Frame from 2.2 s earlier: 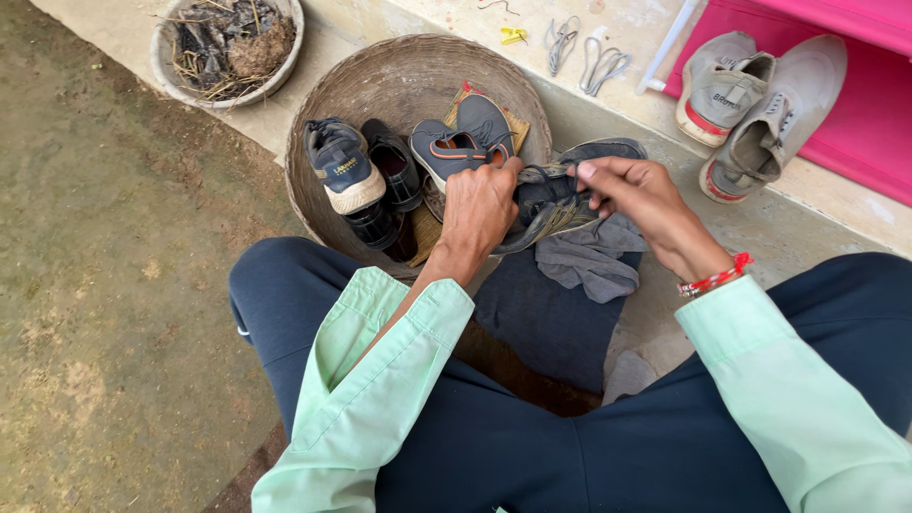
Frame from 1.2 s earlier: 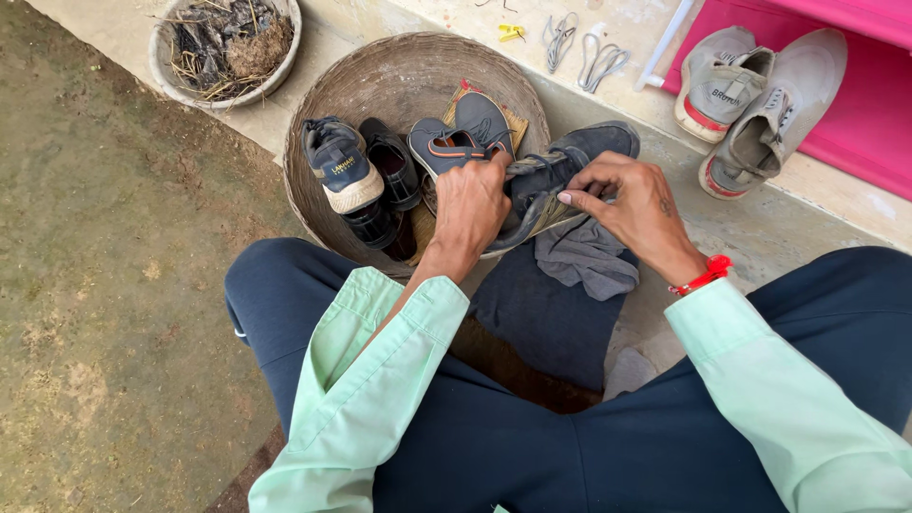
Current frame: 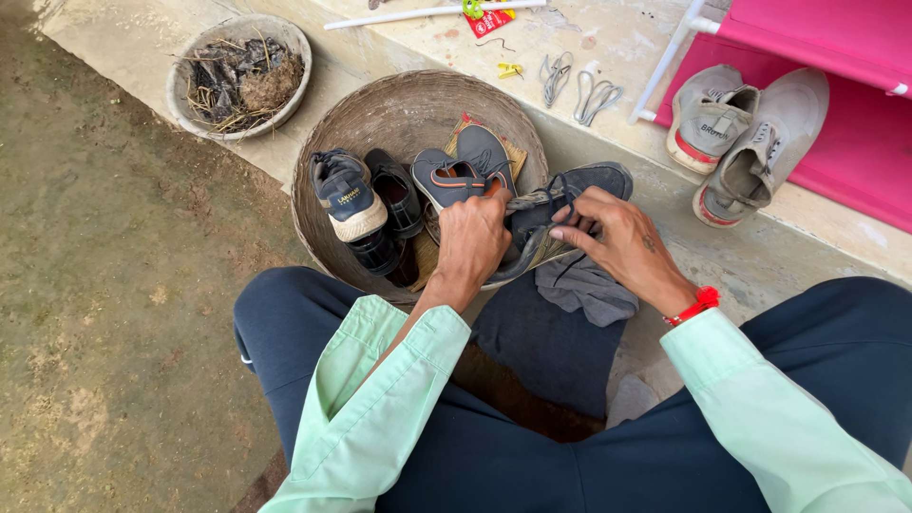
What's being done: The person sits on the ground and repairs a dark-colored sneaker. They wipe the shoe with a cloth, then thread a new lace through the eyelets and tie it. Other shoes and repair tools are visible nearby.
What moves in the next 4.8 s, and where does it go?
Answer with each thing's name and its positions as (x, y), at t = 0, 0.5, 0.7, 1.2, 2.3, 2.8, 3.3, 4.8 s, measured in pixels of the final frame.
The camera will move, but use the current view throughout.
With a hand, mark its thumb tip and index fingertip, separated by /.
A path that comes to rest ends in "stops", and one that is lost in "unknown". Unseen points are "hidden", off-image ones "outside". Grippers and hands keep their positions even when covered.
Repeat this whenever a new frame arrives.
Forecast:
dark shoelace: (564, 201) (573, 201) (573, 203) (577, 178) (556, 193) (554, 186) stops
left hand: (496, 223)/(503, 205) (493, 220)/(499, 206) (494, 221)/(501, 202) (495, 221)/(501, 206) (494, 222)/(498, 210) (492, 217)/(496, 203) (486, 214)/(495, 194) (486, 207)/(497, 179)
right hand: (553, 236)/(560, 221) (565, 219)/(571, 196) (555, 241)/(557, 214) (582, 192)/(580, 185) (563, 238)/(558, 223) (566, 233)/(570, 201) (585, 214)/(591, 208) (570, 221)/(572, 203)

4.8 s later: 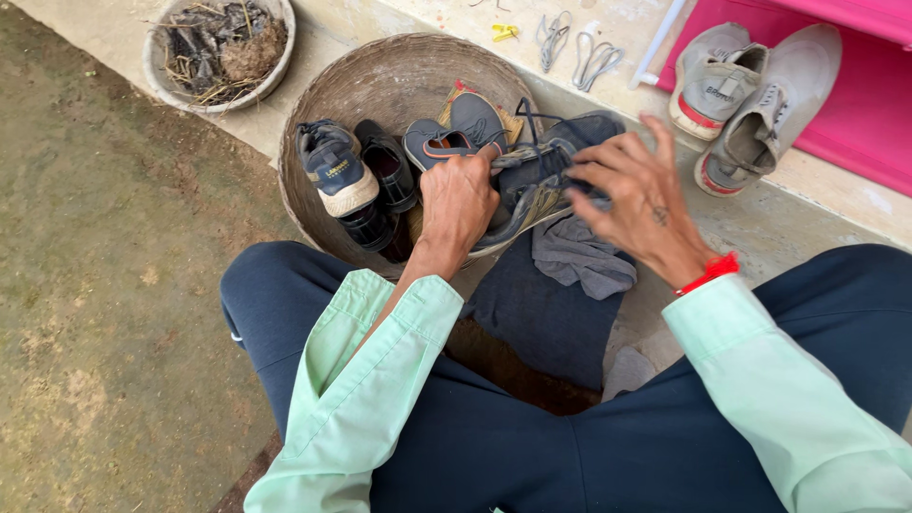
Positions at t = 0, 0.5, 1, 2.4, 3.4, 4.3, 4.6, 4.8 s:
dark shoelace: (553, 154) (557, 154) (546, 154) (548, 158) (552, 153) (573, 190) (555, 164) (550, 164)
right hand: (569, 192)/(571, 174) (581, 188)/(585, 185) (563, 197)/(562, 188) (560, 200)/(560, 182) (572, 190)/(571, 181) (584, 178)/(582, 174) (567, 198)/(567, 183) (559, 201)/(561, 191)

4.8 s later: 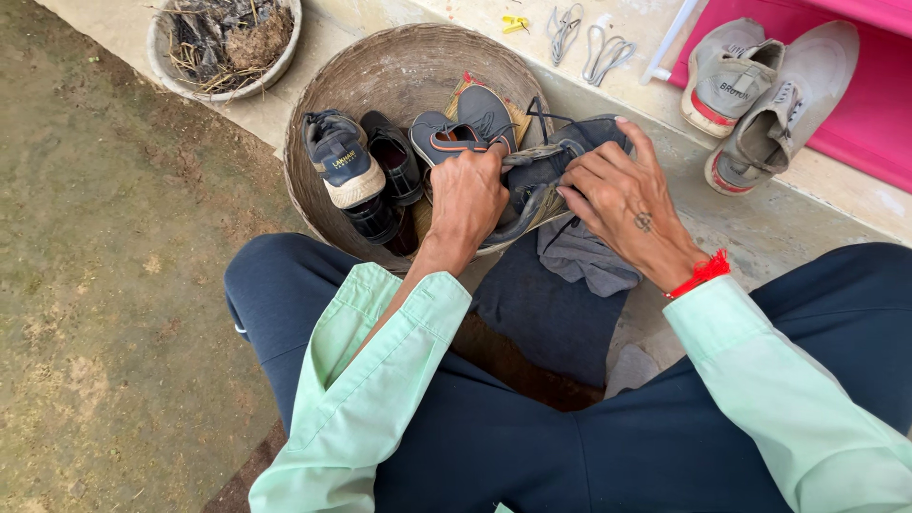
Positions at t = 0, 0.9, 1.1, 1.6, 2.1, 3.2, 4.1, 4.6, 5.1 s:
dark worn sneaker: (547, 175) (550, 222) (550, 217) (560, 189) (569, 177) (558, 184) (559, 170) (524, 152) (567, 180)
dark shoelace: (557, 157) (568, 186) (568, 186) (571, 170) (576, 162) (564, 167) (563, 162) (555, 169) (566, 164)
left hand: (490, 181)/(499, 157) (503, 205)/(502, 198) (505, 199)/(501, 197) (509, 186)/(514, 172) (522, 181)/(534, 162) (545, 183)/(537, 162) (537, 168)/(532, 150) (498, 146)/(494, 132) (547, 182)/(543, 162)
right hand: (566, 195)/(567, 185) (704, 73)/(748, 15) (629, 130)/(661, 67) (570, 180)/(578, 174) (577, 168)/(585, 165) (565, 179)/(569, 177) (558, 175)/(571, 168) (568, 171)/(582, 172) (560, 176)/(572, 174)

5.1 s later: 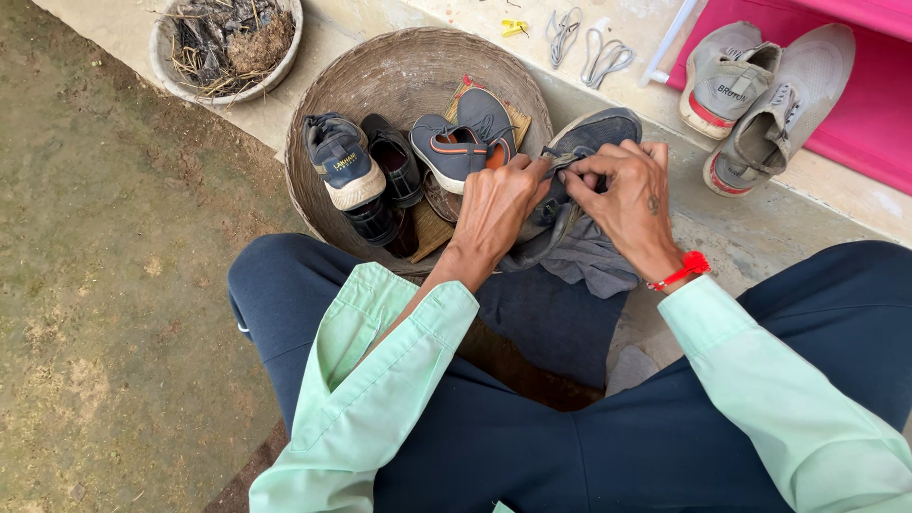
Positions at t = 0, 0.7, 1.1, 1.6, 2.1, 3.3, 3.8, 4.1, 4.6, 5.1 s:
dark worn sneaker: (567, 182) (555, 172) (568, 184) (549, 175) (562, 186) (551, 187) (564, 185) (553, 190) (563, 184) (548, 167)
dark shoelace: (566, 167) (565, 169) (565, 169) (555, 181) (572, 180) (562, 184) (564, 182) (564, 190) (562, 175) (561, 184)
left hand: (548, 184)/(543, 165) (530, 169)/(522, 154) (547, 186)/(545, 161) (526, 169)/(519, 160) (537, 182)/(538, 161) (529, 167)/(523, 162) (540, 183)/(544, 160) (533, 172)/(527, 169) (541, 186)/(533, 172) (527, 170)/(519, 160)
right hand: (560, 178)/(572, 176) (563, 174)/(568, 171) (568, 176)/(576, 179) (551, 195)/(560, 194) (569, 178)/(576, 175) (565, 192)/(566, 189) (558, 184)/(570, 186) (563, 198)/(565, 194) (559, 184)/(572, 178) (560, 198)/(570, 196)

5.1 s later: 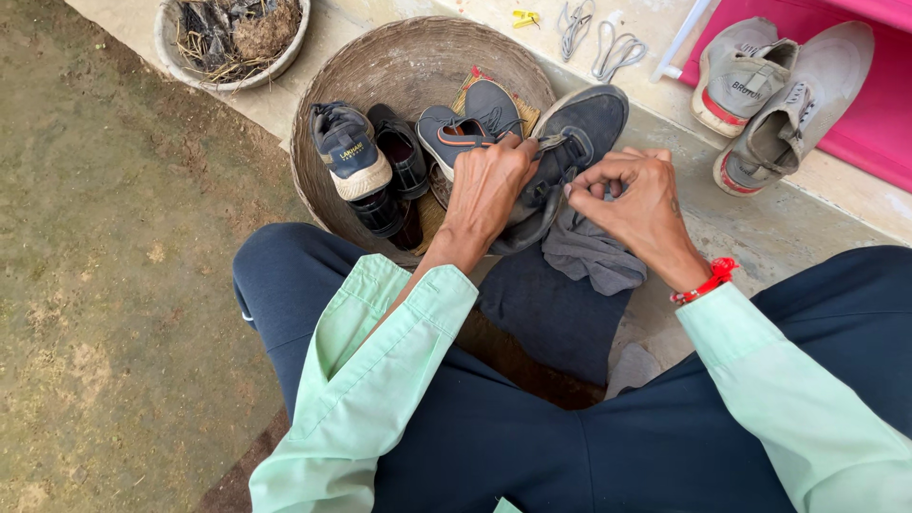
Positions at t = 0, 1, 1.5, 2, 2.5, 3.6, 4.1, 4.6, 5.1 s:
dark worn sneaker: (556, 162) (560, 168) (558, 167) (572, 183) (555, 163) (570, 189) (552, 170) (568, 192) (552, 172)
dark shoelace: (569, 180) (564, 171) (571, 185) (573, 168) (565, 171) (572, 173) (565, 199) (582, 226) (566, 190)
left hand: (534, 165)/(527, 155) (540, 172)/(534, 158) (534, 164)/(523, 157) (552, 179)/(545, 168) (532, 163)/(524, 152) (555, 183)/(543, 176) (530, 167)/(520, 158) (543, 178)/(549, 163) (528, 166)/(527, 150)
right hand: (567, 194)/(577, 192) (567, 186)/(579, 177) (573, 186)/(583, 188) (570, 175)/(582, 174) (568, 182)/(579, 176) (569, 180)/(581, 180) (565, 192)/(574, 192) (571, 183)/(580, 183) (566, 195)/(576, 194)

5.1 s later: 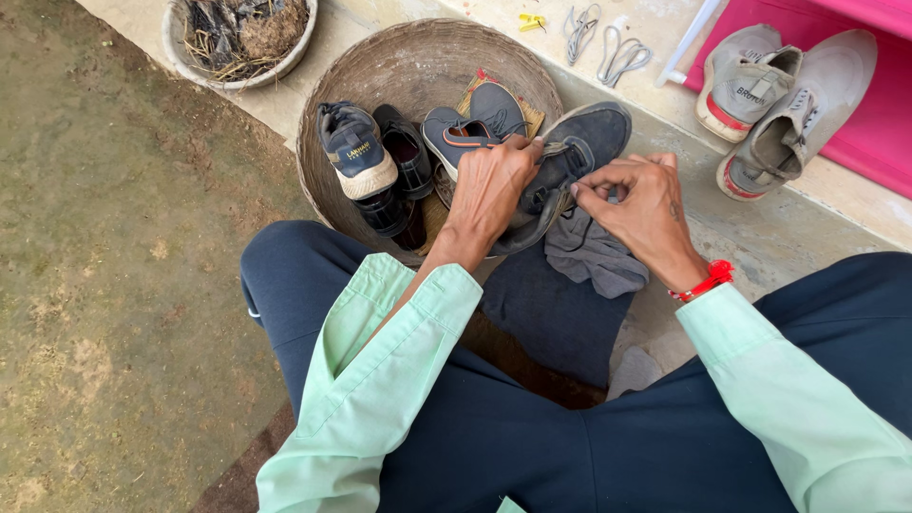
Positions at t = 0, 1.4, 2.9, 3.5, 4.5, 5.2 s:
dark worn sneaker: (559, 171) (557, 170) (562, 174) (579, 180) (546, 163) (549, 162)
dark shoelace: (573, 188) (568, 216) (578, 212) (590, 202) (595, 181) (577, 215)
left hand: (535, 165)/(534, 148) (528, 156)/(522, 142) (540, 163)/(536, 149) (559, 173)/(555, 166) (529, 159)/(522, 153) (525, 154)/(523, 146)
right hand: (573, 194)/(582, 193) (570, 201)/(576, 198) (572, 176)/(573, 171) (584, 169)/(581, 164) (625, 137)/(623, 137) (619, 174)/(624, 149)

